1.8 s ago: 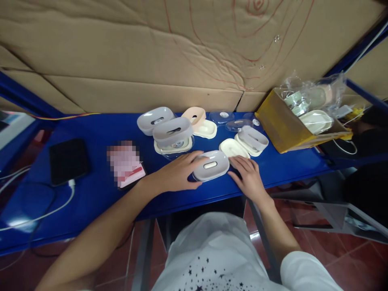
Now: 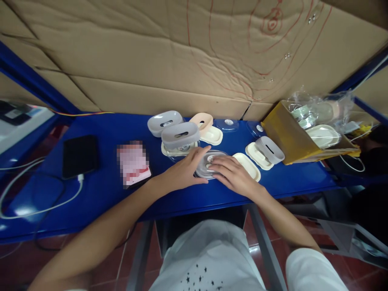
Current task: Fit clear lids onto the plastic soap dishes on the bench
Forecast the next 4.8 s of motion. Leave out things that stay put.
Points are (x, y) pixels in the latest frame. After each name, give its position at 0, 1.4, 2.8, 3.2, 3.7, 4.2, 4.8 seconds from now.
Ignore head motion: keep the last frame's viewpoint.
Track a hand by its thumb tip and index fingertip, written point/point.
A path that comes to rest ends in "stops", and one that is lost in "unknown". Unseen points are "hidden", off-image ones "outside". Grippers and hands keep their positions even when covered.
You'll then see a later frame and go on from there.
gray slotted soap dish: (212, 165) (214, 168) (236, 139) stops
gray slotted soap dish: (270, 150) (270, 150) (269, 147) (223, 172) (214, 174) (219, 153) (218, 152)
gray slotted soap dish: (181, 134) (181, 134) (181, 134) (181, 134) (181, 134) (182, 133) (165, 136)
cream soap dish base: (247, 167) (247, 167) (216, 177) (216, 183) (213, 173) (211, 163) (208, 162)
cream soap dish base: (259, 157) (259, 157) (259, 157) (259, 157) (256, 166) (247, 163) (257, 161)
clear lid with sticker: (213, 162) (213, 166) (236, 137) stops
left hand: (206, 182)/(211, 147) (206, 183)/(214, 157) (204, 186)/(204, 179) (207, 185)/(217, 157) (204, 186)/(213, 165) (192, 151)/(195, 138) (198, 161)/(206, 153)
right hand: (214, 177)/(207, 170) (215, 183)/(201, 178) (268, 156)/(271, 149) (230, 190)/(221, 180) (257, 171)/(256, 163) (250, 173)/(236, 164) (213, 170)/(212, 155)

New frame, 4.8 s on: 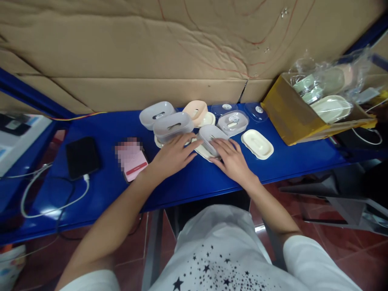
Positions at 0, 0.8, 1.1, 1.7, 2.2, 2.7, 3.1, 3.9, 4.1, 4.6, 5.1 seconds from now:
gray slotted soap dish: (214, 140) (218, 154) (220, 153) (216, 161) (209, 159) (209, 160) (205, 160) (230, 152) (225, 151) (216, 144) (218, 144)
gray slotted soap dish: (173, 126) (173, 126) (173, 126) (173, 126) (173, 126) (173, 126) (173, 126) (173, 126) (173, 126) (158, 124) (186, 121)
clear lid with sticker: (257, 112) (257, 112) (258, 113) (258, 133) (211, 156) (209, 158) (206, 158) (232, 150) (226, 149) (217, 141) (219, 142)
left hand: (194, 151)/(201, 142) (181, 150)/(179, 145) (203, 164)/(213, 156) (206, 170)/(213, 147) (205, 172)/(211, 143) (203, 173)/(208, 142) (203, 172)/(207, 141) (176, 150)/(177, 150) (177, 150)/(178, 150) (168, 136)/(161, 116) (189, 140)/(189, 125)
right hand: (211, 158)/(208, 143) (235, 155)/(230, 143) (253, 120)/(259, 115) (251, 141)/(259, 122) (213, 171)/(207, 152) (209, 171)/(202, 155) (205, 173)/(202, 152) (245, 161)/(246, 138) (226, 167)/(225, 148) (221, 161)/(219, 142) (227, 157)/(228, 142)

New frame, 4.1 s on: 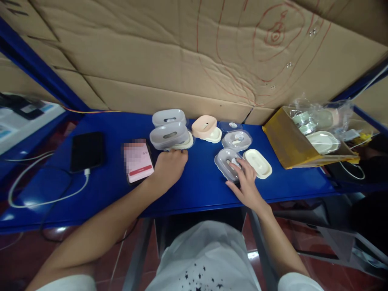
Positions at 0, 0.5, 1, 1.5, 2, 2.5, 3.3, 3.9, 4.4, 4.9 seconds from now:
gray slotted soap dish: (230, 165) (223, 157) (225, 158) (227, 154) (227, 154) (251, 163) (269, 162) stops
gray slotted soap dish: (169, 135) (171, 132) (199, 133) (214, 165) (208, 172) (213, 175) (215, 175) (214, 169) stops
cream soap dish base: (258, 163) (258, 163) (258, 163) (239, 197) (217, 184) (217, 189) hidden hidden hidden hidden
clear lid with sticker: (231, 163) (224, 155) (226, 156) (227, 152) (227, 152) (252, 161) (270, 160) stops
left hand: (183, 158)/(183, 159) (177, 144)/(174, 125) (198, 150)/(200, 137) (212, 182)/(216, 170) (210, 190)/(209, 176) (212, 195)/(217, 179) (200, 186)/(203, 175) (204, 182)/(208, 166) (204, 181)/(206, 167) (197, 158)/(198, 145)
right hand: (227, 181)/(229, 163) (223, 174)/(225, 156) (230, 172)/(233, 158) (243, 213)/(239, 203) (217, 191)/(224, 167) (255, 182)/(264, 165) (223, 191)/(221, 176) (223, 184)/(220, 167) stops

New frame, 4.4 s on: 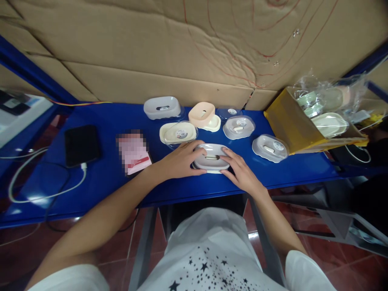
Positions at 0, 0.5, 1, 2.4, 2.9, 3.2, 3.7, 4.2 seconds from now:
gray slotted soap dish: (212, 158) (211, 158) (212, 155) (215, 153) (214, 153) (214, 153) (218, 150) (209, 155)
clear lid with sticker: (180, 135) (182, 135) (188, 137) (216, 151) (215, 150) (215, 151) (219, 148) (209, 153)
left hand: (203, 171)/(205, 157) (195, 148)/(196, 134) (190, 151)/(188, 132) (206, 163)/(213, 147) (206, 163)/(212, 147) (205, 163)/(212, 149) (190, 140)/(191, 126) (181, 139)/(174, 129)
right hand: (222, 172)/(218, 157) (221, 171)/(217, 156) (220, 170)/(218, 156) (223, 167)/(225, 148) (224, 167)/(225, 147) (224, 167)/(223, 149) (226, 164)/(229, 146) (228, 141)/(219, 130)

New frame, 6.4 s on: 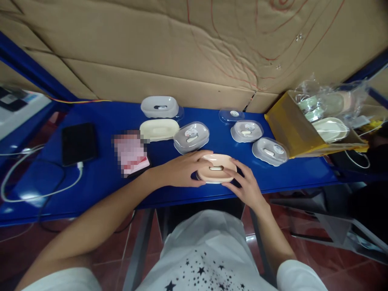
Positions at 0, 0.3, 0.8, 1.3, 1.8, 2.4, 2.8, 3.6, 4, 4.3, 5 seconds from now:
peach slotted soap dish: (216, 168) (215, 167) (213, 161) (213, 162) (214, 161) (212, 161) (212, 158) (216, 157) stops
clear lid with sticker: (232, 116) (232, 116) (232, 116) (231, 117) (215, 123) (223, 145) (214, 154) (217, 154) stops
left hand: (204, 181)/(216, 166) (204, 182)/(215, 164) (163, 138)/(167, 121) (176, 134)/(187, 131) (204, 173)/(204, 163) (203, 175)/(214, 155) (201, 173)/(211, 158) (206, 167)/(214, 159) (205, 165)/(216, 161) (205, 164)/(213, 155) (204, 167)/(205, 158)
right hand: (225, 183)/(222, 168) (225, 181)/(219, 168) (223, 175)/(218, 161) (223, 125)/(222, 114) (214, 135)/(212, 117) (226, 162)/(231, 146) (220, 175)/(223, 158) (229, 168)/(227, 157) (227, 169)/(226, 158) (227, 168)/(224, 155) (224, 171)/(220, 157)

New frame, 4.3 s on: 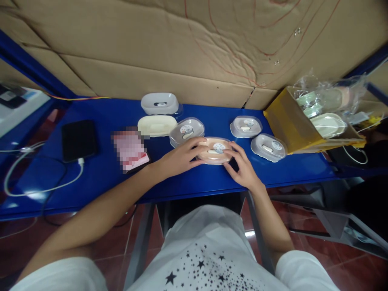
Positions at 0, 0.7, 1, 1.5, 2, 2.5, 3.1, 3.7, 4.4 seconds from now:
gray slotted soap dish: (187, 133) (187, 133) (187, 133) (187, 133) (187, 133) (187, 133) (192, 137) (197, 120) (197, 120)
gray slotted soap dish: (159, 103) (159, 103) (159, 103) (159, 103) (159, 103) (159, 103) (146, 105) (145, 106) (178, 124)
peach slotted soap dish: (215, 152) (214, 154) (215, 153) (216, 151) (219, 146) (220, 123) (220, 115) stops
cream soap dish base: (157, 125) (157, 125) (157, 125) (157, 125) (160, 126) (163, 125) (164, 130) (171, 136) (193, 147)
clear lid with sticker: (187, 130) (187, 130) (187, 130) (187, 130) (187, 130) (187, 130) (192, 134) (197, 117) (197, 117)
clear lid with sticker: (216, 149) (215, 151) (216, 151) (217, 148) (220, 143) (221, 120) (220, 112) stops
left hand: (204, 160)/(212, 151) (203, 163)/(204, 155) (205, 161)/(210, 151) (179, 133)/(187, 132) (161, 137)/(166, 117) (165, 126)/(165, 120) (164, 124)/(167, 115) (176, 147)/(177, 136) (178, 141)/(180, 129)
right hand: (225, 164)/(222, 151) (223, 166)/(218, 153) (223, 167)/(223, 153) (223, 163)/(225, 151) (228, 158)/(227, 146) (225, 136)/(224, 125) (212, 146)/(207, 137) (202, 155)/(195, 143) (208, 152)/(207, 129)

